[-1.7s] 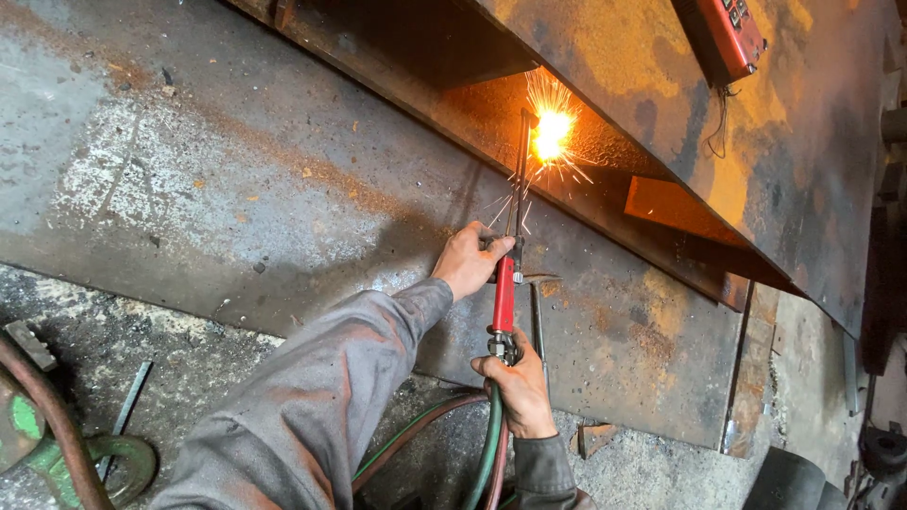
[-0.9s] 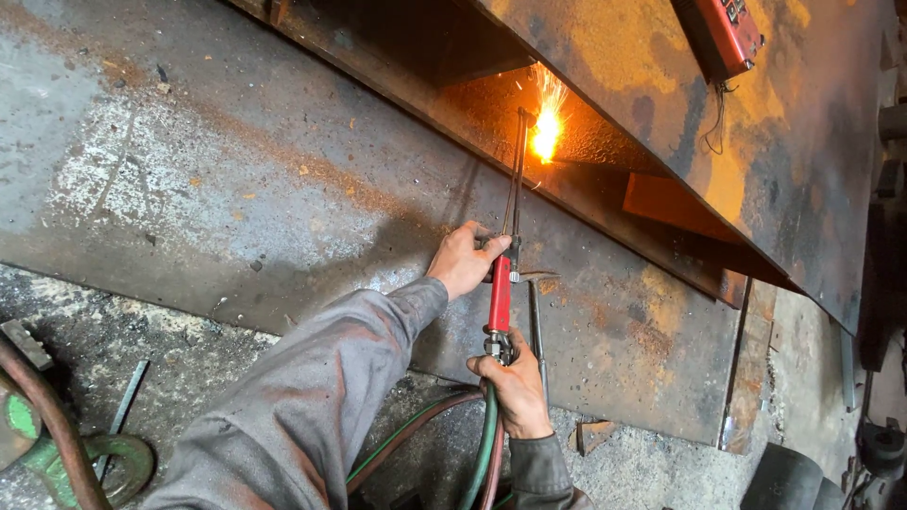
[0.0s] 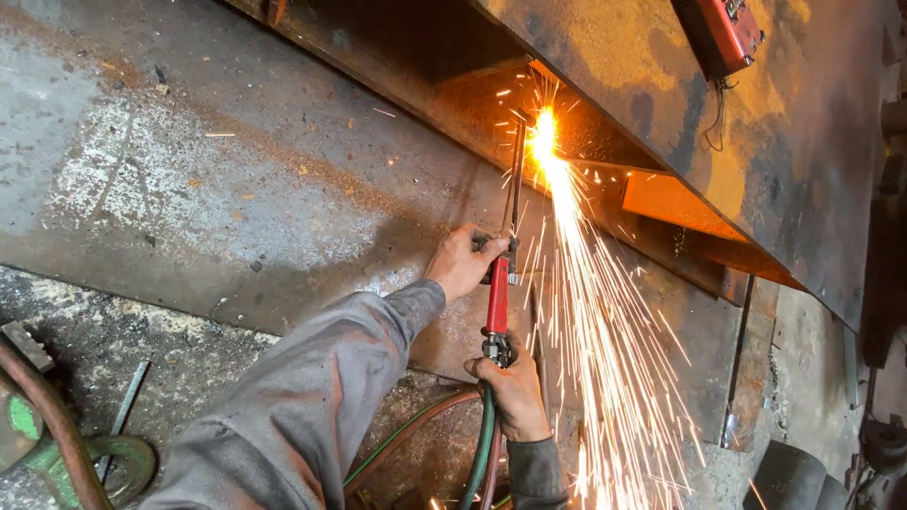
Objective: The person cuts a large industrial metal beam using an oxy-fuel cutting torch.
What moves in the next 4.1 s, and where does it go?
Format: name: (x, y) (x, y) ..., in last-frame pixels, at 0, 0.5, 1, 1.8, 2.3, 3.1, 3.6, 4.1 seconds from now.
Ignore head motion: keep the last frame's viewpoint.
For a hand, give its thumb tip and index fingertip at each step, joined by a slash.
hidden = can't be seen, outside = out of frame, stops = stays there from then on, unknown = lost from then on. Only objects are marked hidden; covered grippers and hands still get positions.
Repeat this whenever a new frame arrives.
right hand: (472, 365)/(484, 331) (471, 367)/(485, 333) (471, 368)/(485, 335) (473, 370)/(485, 338) (471, 370)/(485, 338) (475, 373)/(489, 340) (484, 357)/(498, 321) (492, 359)/(502, 322)

